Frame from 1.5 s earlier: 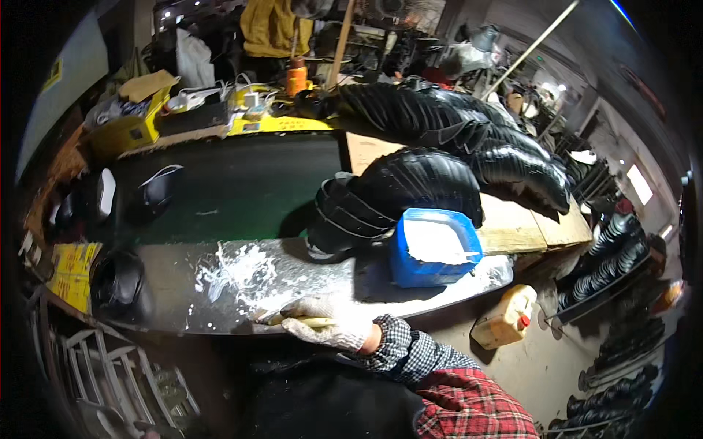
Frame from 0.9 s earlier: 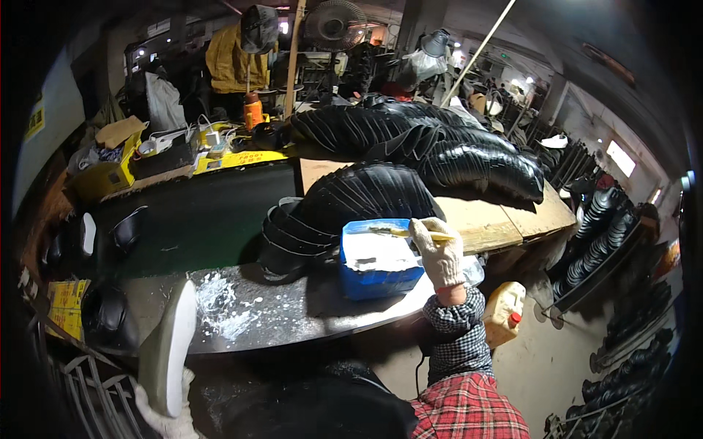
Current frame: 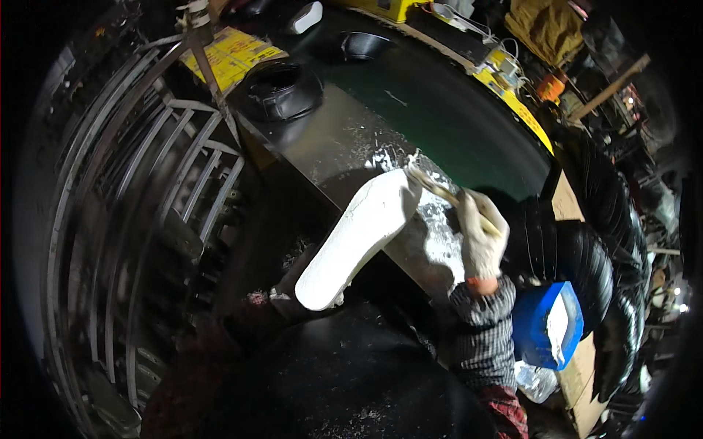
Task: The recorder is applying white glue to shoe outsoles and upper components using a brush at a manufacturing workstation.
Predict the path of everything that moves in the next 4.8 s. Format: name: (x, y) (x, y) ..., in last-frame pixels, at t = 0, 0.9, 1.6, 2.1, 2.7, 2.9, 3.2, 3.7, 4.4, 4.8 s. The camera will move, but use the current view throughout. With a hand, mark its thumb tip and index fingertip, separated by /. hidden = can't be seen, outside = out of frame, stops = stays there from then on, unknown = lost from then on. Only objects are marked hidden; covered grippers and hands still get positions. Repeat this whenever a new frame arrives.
glue brush with yellow handle: (448, 195) (411, 277) (418, 273) (437, 243) (484, 293) (569, 319) (566, 350) (564, 320) (387, 203) (481, 272)
green shoe last with white sole: (357, 236) (372, 221) (364, 242) (378, 118) (353, 43) stops
black leather shoe upper: (280, 90) (280, 90) (280, 90) (280, 90) (291, 69) (363, 78) (430, 210) (408, 208) (410, 178) (385, 183)
left hand: (309, 248)/(340, 252) (281, 244)/(333, 243) (299, 242)/(334, 250) (313, 149)/(323, 137) (260, 87)/(259, 58) (328, 166)/(335, 136) (415, 216)/(442, 183) (399, 241)/(395, 251) (386, 237)/(397, 231) (373, 188)/(369, 197)
right hand: (464, 205)/(456, 203) (439, 283)/(425, 267) (434, 274)/(432, 258) (443, 271)/(445, 255) (479, 309)/(491, 292) (557, 336)/(573, 325) (570, 344)/(569, 346) (572, 345)/(571, 334) (389, 241)/(396, 197) (490, 290)/(486, 284)

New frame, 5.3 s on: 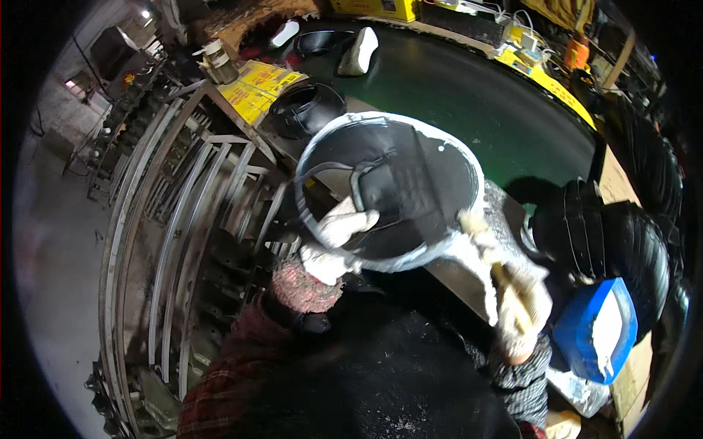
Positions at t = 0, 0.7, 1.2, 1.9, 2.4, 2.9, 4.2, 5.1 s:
glue brush with yellow handle: (497, 263) (439, 255) (400, 269) (627, 341) (474, 274) (473, 197) (460, 235) (468, 262)
black leather shoe upper: (390, 189) (385, 53) stops
green shoe last with white sole: hidden (148, 404) (149, 404) (411, 250) (382, 253) (389, 251) (384, 251) (403, 51)
left hand: (373, 216)/(387, 185) (194, 265)/(188, 257) (162, 387)/(160, 392) (346, 237)/(398, 245) (340, 257)/(378, 288) (341, 254)/(384, 269) (337, 257)/(373, 266) (314, 120)/(307, 107)
right hand: (507, 284)/(511, 270) (471, 267)/(466, 256) (426, 271)/(425, 266) (631, 333)/(628, 334) (512, 293)/(516, 278) (475, 205)/(471, 210) (470, 279)/(465, 260) (477, 278)/(482, 268)

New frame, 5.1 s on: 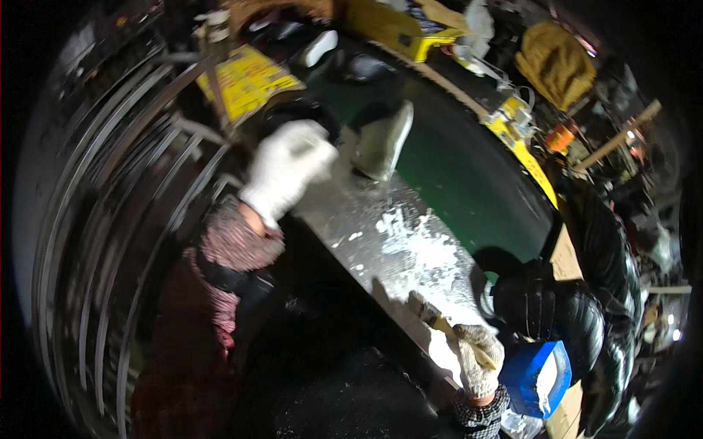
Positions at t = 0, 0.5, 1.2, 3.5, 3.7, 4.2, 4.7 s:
glue brush with yellow handle: (445, 326) (528, 356) (553, 415) (480, 340) (427, 319) (370, 329) (588, 334)
black leather shoe upper: (299, 114) (315, 143) (315, 140) (408, 116) stops
green shoe last with white sole: hidden hidden hidden hidden hidden (92, 417) (271, 367)
left hand: (325, 153)/(319, 135) (298, 126)/(295, 108) (327, 198)/(333, 191) (392, 179)/(396, 171) (154, 289)/(150, 279) (88, 400)/(88, 397) (213, 329)/(275, 299)
right hand: (453, 341)/(456, 332) (520, 375)/(530, 362) (556, 413)/(562, 413) (498, 345)/(488, 338) (461, 326)/(451, 323) (406, 332)/(397, 323) (580, 364)/(581, 352)

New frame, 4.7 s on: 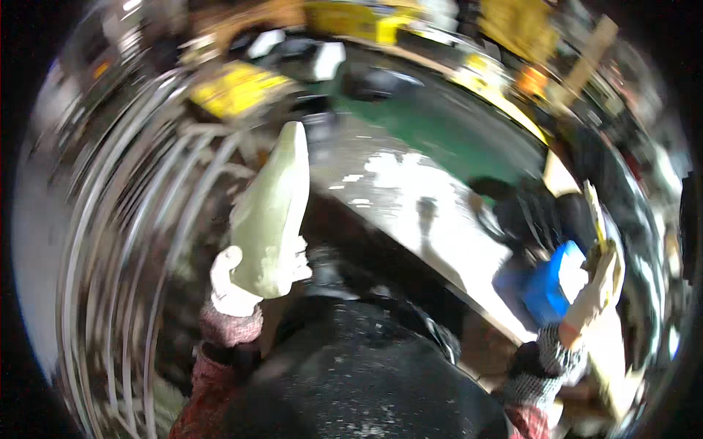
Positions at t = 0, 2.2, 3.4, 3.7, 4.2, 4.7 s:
glue brush with yellow handle: (599, 225) (395, 259) (483, 253) (611, 307) (579, 318) (476, 236)
green shoe last with white sole: (271, 211) (361, 238) (348, 64) stops
black leather shoe upper: (313, 115) (313, 115) (313, 123) (286, 103) (378, 194) (368, 200)
left hand: (229, 251)/(286, 227) (320, 243)/(350, 258) (304, 110)/(293, 90) (286, 120)/(295, 122) (386, 213)/(396, 206) (376, 215)/(385, 196)
right hand: (602, 256)/(599, 248) (431, 267)/(419, 247) (491, 272)/(496, 254) (614, 311)/(615, 309) (590, 329)/(589, 324) (508, 241)/(492, 244)

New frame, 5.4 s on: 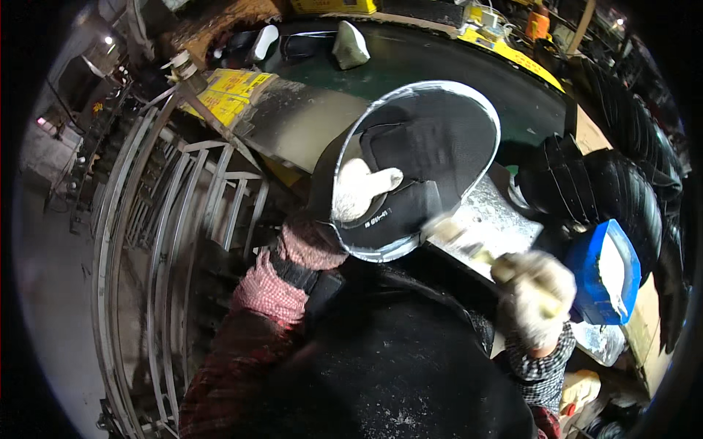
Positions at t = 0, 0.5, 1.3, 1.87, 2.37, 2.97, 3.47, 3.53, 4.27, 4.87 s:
glue brush with yellow handle: (478, 252) (490, 246) (464, 234) (518, 206) (624, 286) (467, 173) (418, 181) (393, 235) (440, 225) (400, 236)
black leather shoe upper: (409, 167) (386, 131) (375, 47) stops
green shoe last with white sole: hidden hidden (215, 258) (286, 253) (393, 209) (387, 229) (391, 228) (396, 223) (405, 222) (388, 215)
left hand: (382, 186)/(396, 163) (388, 185)/(382, 166) (224, 260)/(215, 259) (258, 273)/(292, 254) (374, 223)/(426, 217) (341, 232)/(386, 248) (347, 231)/(382, 245) (346, 230)/(381, 244) (350, 229)/(379, 234) (330, 223)/(364, 228)
right hand: (520, 264)/(511, 255) (515, 259)/(511, 251) (490, 224)/(487, 219) (551, 230)/(554, 215) (638, 282)/(638, 281) (476, 183)/(472, 176) (439, 188)/(442, 184) (413, 224)/(423, 214) (479, 222)/(471, 212) (438, 272)/(421, 251)

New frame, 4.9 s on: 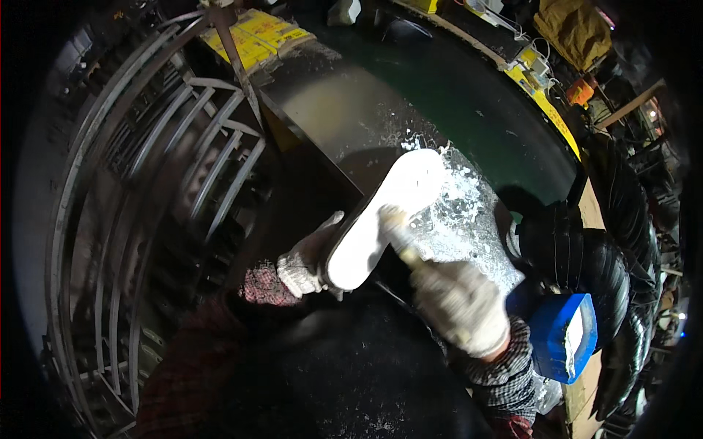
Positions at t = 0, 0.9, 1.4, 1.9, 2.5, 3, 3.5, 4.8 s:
glue brush with yellow handle: (411, 255) (598, 358) (578, 376) (556, 227) (607, 278) (587, 281) (516, 231) (473, 318)
green shoe last with white sole: (382, 217) (422, 49) stops
black leather shoe upper: (538, 236) (552, 256) (412, 159) (495, 220) (320, 71) (330, 81) stops
black leather shoe upper: hidden (568, 260) (428, 127) (500, 164) (556, 258) (432, 188) (416, 221) (459, 196)
left hand: (331, 212)/(366, 229) (554, 218)/(543, 221) (346, 109)/(379, 127) (457, 335)/(470, 287) (325, 84)/(322, 46) (415, 209)/(427, 193) (412, 230)/(420, 206) (449, 190)/(461, 176)
right hand: (436, 299)/(431, 278) (590, 383)/(597, 371) (590, 387)/(583, 386) (552, 257)/(549, 243) (588, 303)/(589, 291) (559, 307)/(570, 292) (515, 269)/(526, 242) (494, 342)/(496, 324)

